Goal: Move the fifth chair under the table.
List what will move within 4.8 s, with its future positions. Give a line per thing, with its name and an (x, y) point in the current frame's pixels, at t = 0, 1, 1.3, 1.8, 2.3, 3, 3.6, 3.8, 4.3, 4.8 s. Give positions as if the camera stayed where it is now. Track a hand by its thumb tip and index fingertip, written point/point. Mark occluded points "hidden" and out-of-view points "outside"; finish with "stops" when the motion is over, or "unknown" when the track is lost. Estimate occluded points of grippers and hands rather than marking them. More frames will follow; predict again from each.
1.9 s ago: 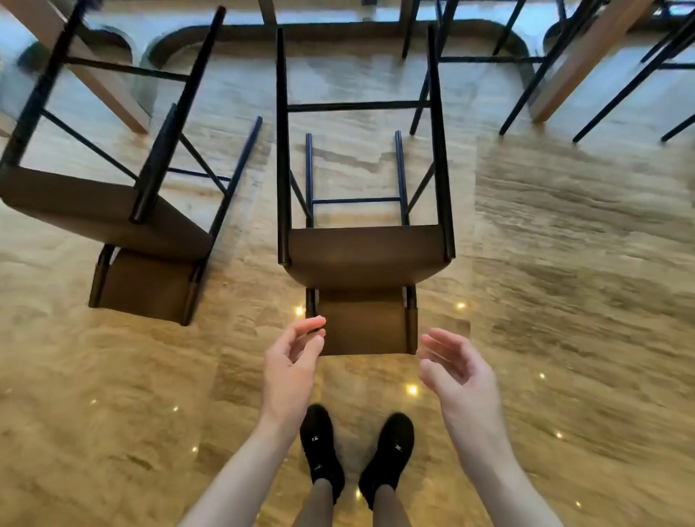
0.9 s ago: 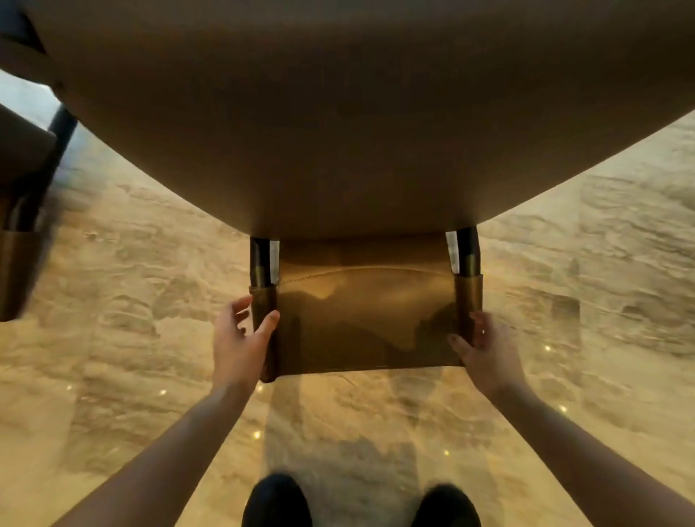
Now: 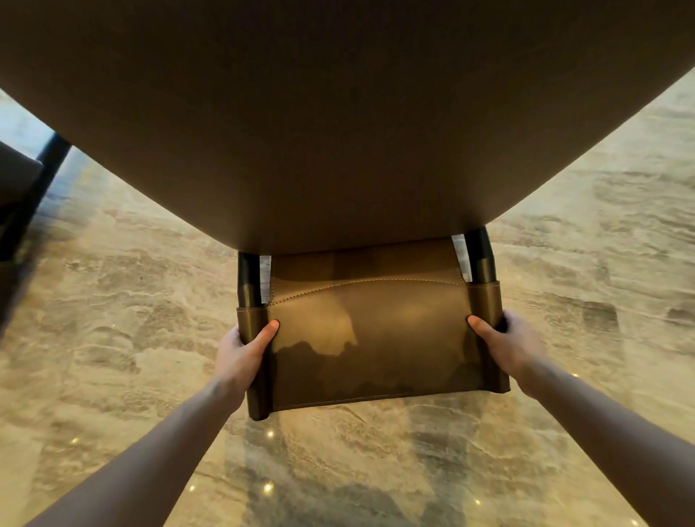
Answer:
brown high chair with black legs: (356, 130) outside hidden hidden hidden hidden hidden hidden hidden hidden
left hand: (272, 321)/(270, 324) outside unknown
right hand: (472, 316)/(478, 314) outside unknown

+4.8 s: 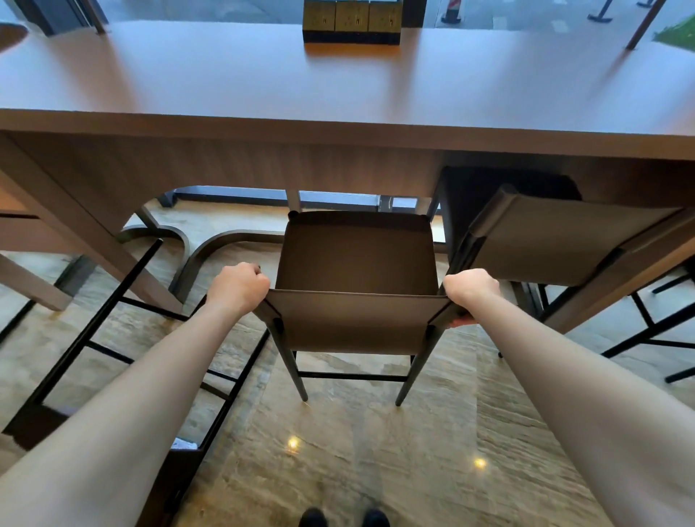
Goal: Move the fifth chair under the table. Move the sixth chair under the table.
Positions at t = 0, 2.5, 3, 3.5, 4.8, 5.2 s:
brown high chair with black legs: (356, 283) hidden (359, 216) (359, 220) (354, 201) (368, 239)

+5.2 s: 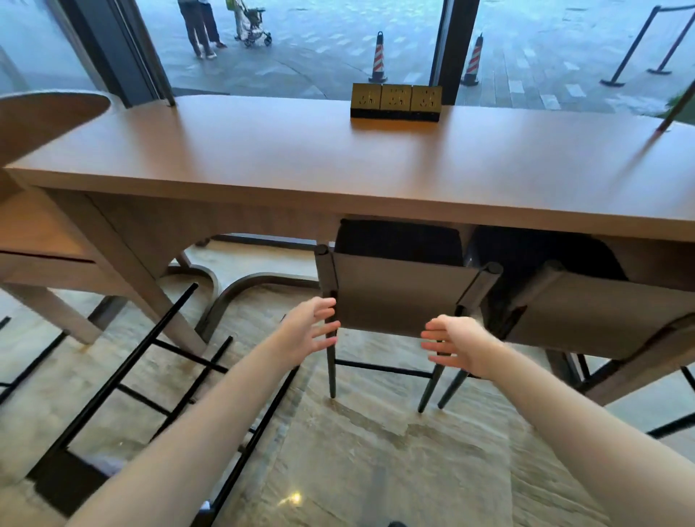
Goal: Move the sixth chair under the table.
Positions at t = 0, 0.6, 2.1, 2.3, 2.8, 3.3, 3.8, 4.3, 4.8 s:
left hand: (327, 306)/(334, 308) (266, 453)/(286, 431) unknown
right hand: (430, 325)/(422, 330) (347, 455)/(326, 456) unknown

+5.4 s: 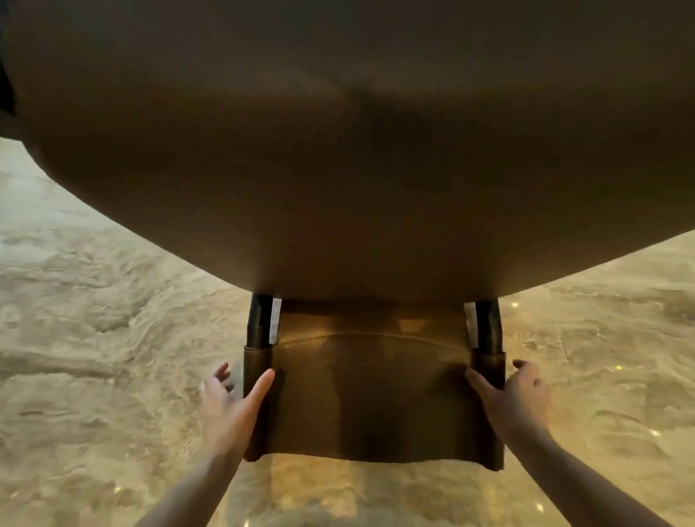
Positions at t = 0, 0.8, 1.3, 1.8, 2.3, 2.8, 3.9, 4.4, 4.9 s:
brown high chair with black legs: (369, 174) (377, 181) (394, 153) outside hidden hidden hidden hidden hidden
left hand: (272, 372)/(240, 363) (279, 371)/(272, 369) (270, 377)/(262, 382) (153, 432)/(129, 474) unknown
right hand: (465, 372)/(494, 366) (469, 374)/(470, 380) (501, 375)/(507, 390) outside unknown

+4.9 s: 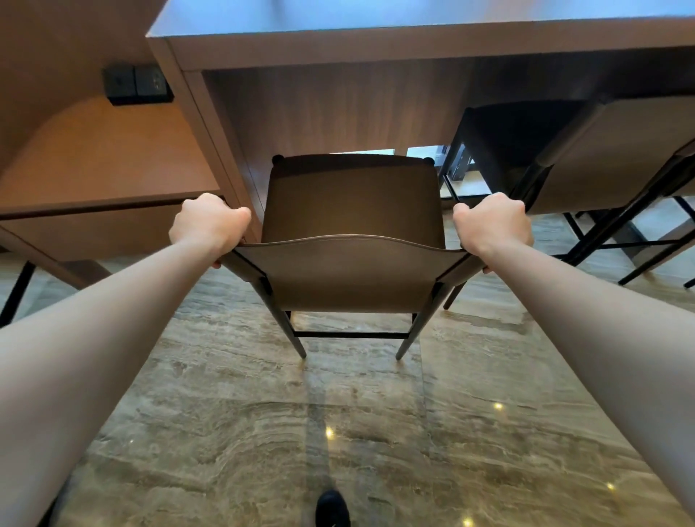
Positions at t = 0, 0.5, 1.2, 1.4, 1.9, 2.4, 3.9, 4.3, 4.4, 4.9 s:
brown high chair with black legs: (354, 234) (354, 207) (357, 188) (352, 178) (345, 175) (348, 179) (360, 129) (366, 137) (368, 139) (375, 148)
left hand: (240, 211)/(241, 233) (248, 184)/(244, 200) (260, 201)/(252, 217) (263, 219)/(251, 233) (270, 214)/(249, 225) (267, 233)/(262, 245) (296, 154)/(293, 171) unknown
right hand: (468, 204)/(472, 227) (460, 177)/(467, 192) (450, 213)/(460, 222) (456, 229)/(472, 235) (458, 222)/(465, 232) (432, 237)/(436, 248) unknown

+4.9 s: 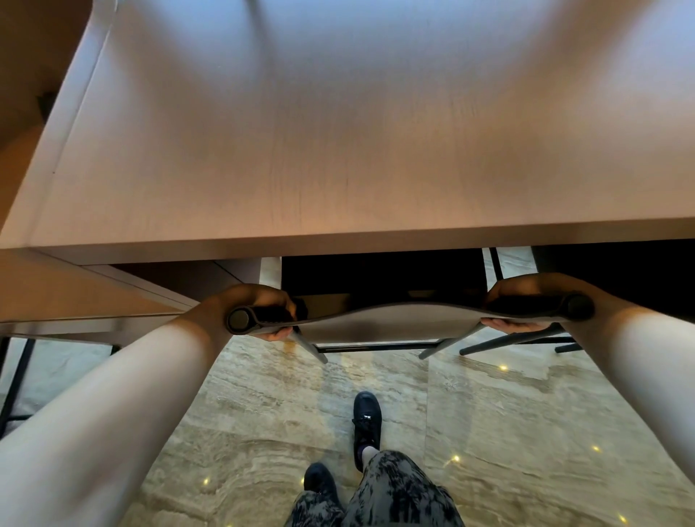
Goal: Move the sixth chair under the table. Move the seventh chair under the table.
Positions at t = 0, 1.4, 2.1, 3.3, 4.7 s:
brown high chair with black legs: (386, 299) (379, 308) (332, 398) (332, 398) hidden
left hand: (290, 323)/(290, 324) (275, 322)/(284, 347) (147, 407)/(179, 392) unknown
right hand: (486, 308)/(484, 316) (493, 341)/(477, 351) (294, 453)/(273, 437) unknown

